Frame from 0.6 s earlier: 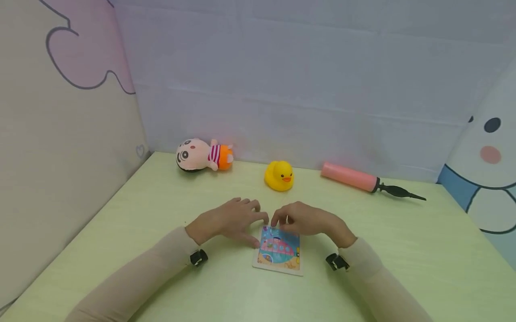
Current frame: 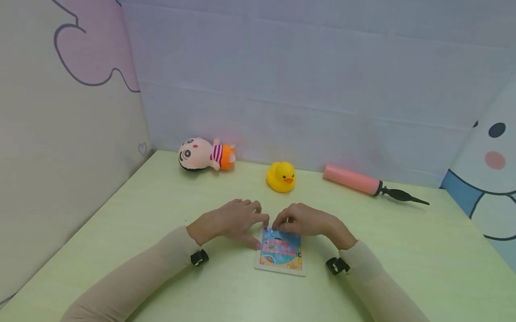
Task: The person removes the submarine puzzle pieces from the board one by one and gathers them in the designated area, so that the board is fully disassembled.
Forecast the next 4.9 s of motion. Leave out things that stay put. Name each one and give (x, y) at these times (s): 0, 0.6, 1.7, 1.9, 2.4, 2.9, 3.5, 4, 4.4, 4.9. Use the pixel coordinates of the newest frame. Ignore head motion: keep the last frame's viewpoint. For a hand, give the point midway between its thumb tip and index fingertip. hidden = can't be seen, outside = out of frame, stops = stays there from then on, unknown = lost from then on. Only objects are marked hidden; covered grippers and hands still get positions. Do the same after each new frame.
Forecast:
blue corner puzzle piece with purple spot: (269, 234) (270, 234) (272, 232) (272, 232) (286, 227) (313, 227) (320, 230) stops
right hand: (275, 230) (274, 236) (275, 234) (275, 232) (288, 224) (315, 223) (323, 228) (324, 225) (309, 224) (291, 233)

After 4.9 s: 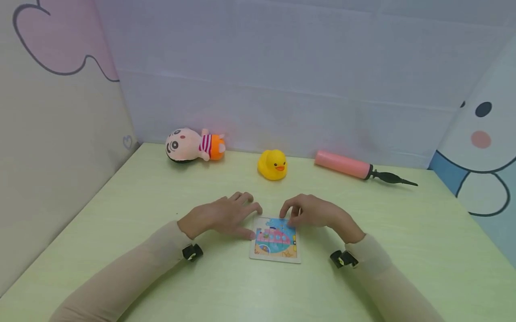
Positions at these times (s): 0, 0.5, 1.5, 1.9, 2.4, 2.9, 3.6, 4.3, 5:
blue edge puzzle piece: (277, 224) (277, 224) (277, 222) (276, 222) (276, 220) (276, 219) (304, 207) (329, 214) (336, 217)
right hand: (284, 221) (279, 228) (278, 227) (277, 225) (278, 223) (279, 217) (306, 205) (331, 213) (338, 215)

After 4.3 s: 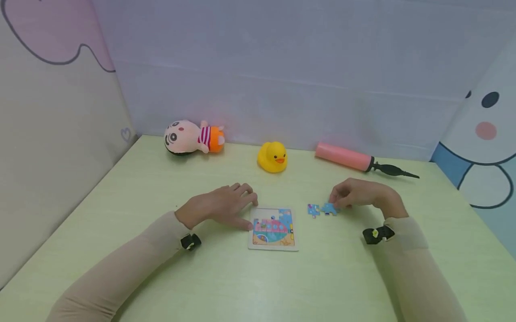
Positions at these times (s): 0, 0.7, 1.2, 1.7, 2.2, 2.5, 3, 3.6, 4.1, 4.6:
right hand: (332, 207) (338, 209) (330, 205) (305, 207) (291, 215) (290, 217) (288, 217) (286, 221) (286, 218) (288, 215)

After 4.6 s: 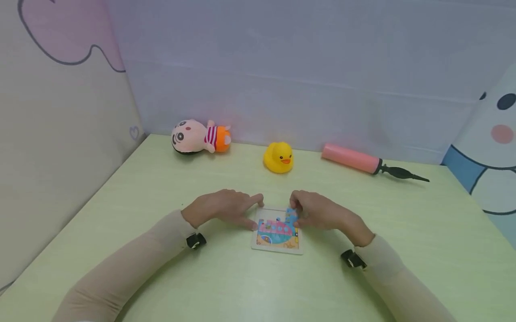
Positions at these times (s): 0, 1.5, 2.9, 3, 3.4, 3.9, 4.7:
light blue corner puzzle piece: (291, 215) (361, 216) (366, 219) stops
right hand: (293, 217) (361, 211) (338, 205) (332, 205) (302, 213) (277, 223) (270, 229)

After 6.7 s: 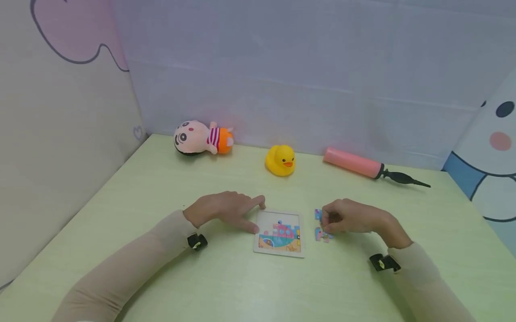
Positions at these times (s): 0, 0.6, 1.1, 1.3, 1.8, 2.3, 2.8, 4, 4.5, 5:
pink submarine body puzzle piece: (281, 231) (281, 231) (281, 231) (281, 231) (281, 231) (280, 232) (282, 228) (327, 228) (343, 238) (350, 239)
right hand: (324, 230) (313, 227) (294, 226) (289, 228) (282, 233) (282, 232) (282, 228) (326, 222) (342, 227) (347, 228)

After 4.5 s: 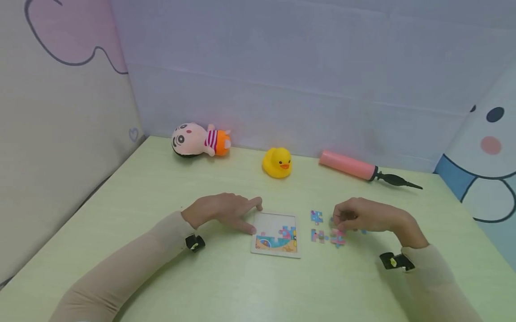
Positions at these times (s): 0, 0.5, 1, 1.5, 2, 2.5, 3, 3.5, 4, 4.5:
pink and blue submarine nose puzzle piece: (289, 233) (289, 233) (289, 233) (289, 233) (289, 233) (288, 233) (288, 231) (292, 227) (314, 227) (335, 229)
right hand: (337, 228) (341, 229) (341, 229) (322, 225) (298, 227) (287, 236) (287, 232) (293, 225) (313, 224) (337, 228)

